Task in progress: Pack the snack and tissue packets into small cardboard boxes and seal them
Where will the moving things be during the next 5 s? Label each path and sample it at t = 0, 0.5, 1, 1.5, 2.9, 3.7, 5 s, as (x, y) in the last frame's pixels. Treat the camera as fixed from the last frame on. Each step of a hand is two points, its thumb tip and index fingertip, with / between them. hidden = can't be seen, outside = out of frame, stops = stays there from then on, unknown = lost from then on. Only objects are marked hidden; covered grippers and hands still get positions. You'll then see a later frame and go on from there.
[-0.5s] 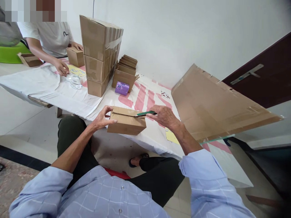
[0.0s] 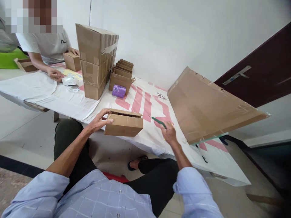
small brown cardboard box: (124, 123) (123, 122) (123, 123) (124, 124) (121, 121) (120, 121) (120, 118)
green utility knife: (160, 122) (149, 128) (154, 131) (159, 135) stops
strip of clear tape: hidden hidden hidden hidden hidden (139, 119) (143, 137)
left hand: (113, 120)/(112, 115) (110, 113)/(113, 110) (112, 115)/(113, 110) (131, 117)/(130, 118) (135, 123)/(134, 125) (138, 118)/(138, 119) (142, 142)/(139, 145)
right hand: (161, 124)/(158, 123) (150, 124)/(148, 122) (143, 121)/(141, 121) (142, 118)/(141, 122) (145, 119)/(142, 123) stops

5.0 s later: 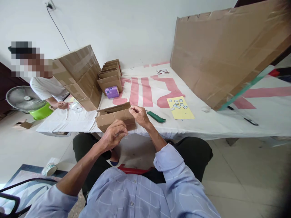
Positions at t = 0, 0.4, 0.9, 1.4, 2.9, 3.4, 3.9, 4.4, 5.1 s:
strip of clear tape: (128, 127) (90, 128) (86, 131) (93, 121) hidden hidden hidden hidden (132, 141)
crumpled wad of clear tape: (206, 108) (206, 108) (206, 108) (206, 108) hidden hidden (207, 110) (197, 115) (133, 137)
left hand: (128, 132)/(127, 135) (84, 125)/(84, 128) (84, 128)/(84, 131) (89, 117)/(91, 119) (153, 143)/(154, 143) (157, 157)/(157, 162) (157, 159)/(157, 162) (154, 148)/(155, 150) (130, 138)/(132, 130)
right hand: (129, 109)/(130, 113) (129, 111)/(130, 114) (124, 114)/(127, 115) (115, 114)/(117, 113) (195, 109)/(195, 114) (207, 110)/(206, 113) (205, 111)/(204, 112) (192, 108)/(194, 113) (132, 139)/(133, 143)

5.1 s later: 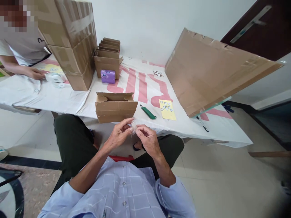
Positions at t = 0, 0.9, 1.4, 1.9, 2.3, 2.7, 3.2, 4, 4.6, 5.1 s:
strip of clear tape: (134, 131) (124, 133) (122, 134) (123, 135) (123, 134) hidden hidden hidden hidden hidden
crumpled wad of clear tape: (134, 127) (112, 129) (113, 130) (113, 130) (111, 129) (118, 134) (123, 136) (120, 138) (118, 136) (118, 135)
left hand: (134, 128)/(134, 121) (113, 131)/(109, 127) (118, 135)/(115, 127) (116, 130)/(114, 129) (116, 129)/(114, 129) (123, 138)/(120, 134) (123, 142)/(125, 138) (124, 141)/(124, 140) (121, 140)/(125, 141) (119, 137)/(117, 137)
right hand: (136, 129)/(134, 133) (132, 130)/(131, 136) (123, 132)/(126, 137) (135, 131)/(134, 137) (128, 143)/(126, 150) (131, 135)/(132, 143) (129, 131)/(133, 139) (123, 138)/(131, 140) (121, 139)/(126, 136) (127, 133)/(128, 124)

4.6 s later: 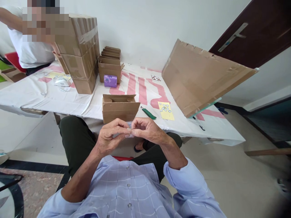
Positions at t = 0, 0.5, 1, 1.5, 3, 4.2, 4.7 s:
crumpled wad of clear tape: (129, 128) (129, 127) (127, 126) (130, 129) (131, 126) (131, 117) (135, 114)
left hand: (129, 134)/(134, 134) (128, 131)/(127, 131) (126, 130)/(124, 129) (130, 133)/(128, 133) (130, 124)/(127, 123) (134, 113)/(130, 118) (136, 108)/(132, 113)
right hand: (129, 133)/(133, 131) (136, 127)/(135, 120) (133, 131)/(132, 133) (135, 125)/(135, 130) (134, 131)/(128, 119) (133, 119)/(129, 122) (135, 118)/(131, 122)

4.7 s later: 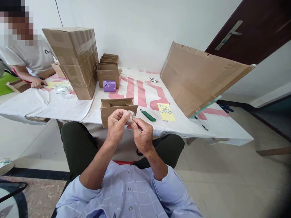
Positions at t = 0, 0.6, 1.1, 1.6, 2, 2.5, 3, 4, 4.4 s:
crumpled wad of clear tape: (130, 117) (129, 115) (129, 122) (127, 124) (130, 125) (129, 126) (136, 131) stops
left hand: (131, 111)/(128, 116) (135, 114)/(128, 112) (132, 123)/(133, 120) (126, 119)/(126, 123) (131, 122)/(130, 123) (130, 127)/(132, 124) (135, 131)/(140, 130) (138, 129)/(139, 127) (139, 132)/(140, 125)
right hand: (131, 121)/(127, 125) (131, 120)/(128, 124) (133, 122)/(131, 127) (136, 125)/(129, 122) (130, 126)/(126, 124) (131, 126)/(128, 128) (137, 130)/(134, 130) (142, 130)/(140, 127) (141, 128)/(139, 128)

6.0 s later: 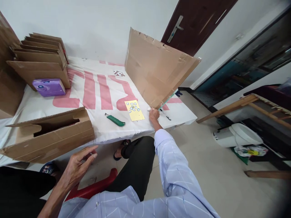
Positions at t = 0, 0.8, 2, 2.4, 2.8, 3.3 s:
left hand: (97, 154)/(99, 148) (91, 158)/(95, 151) unknown

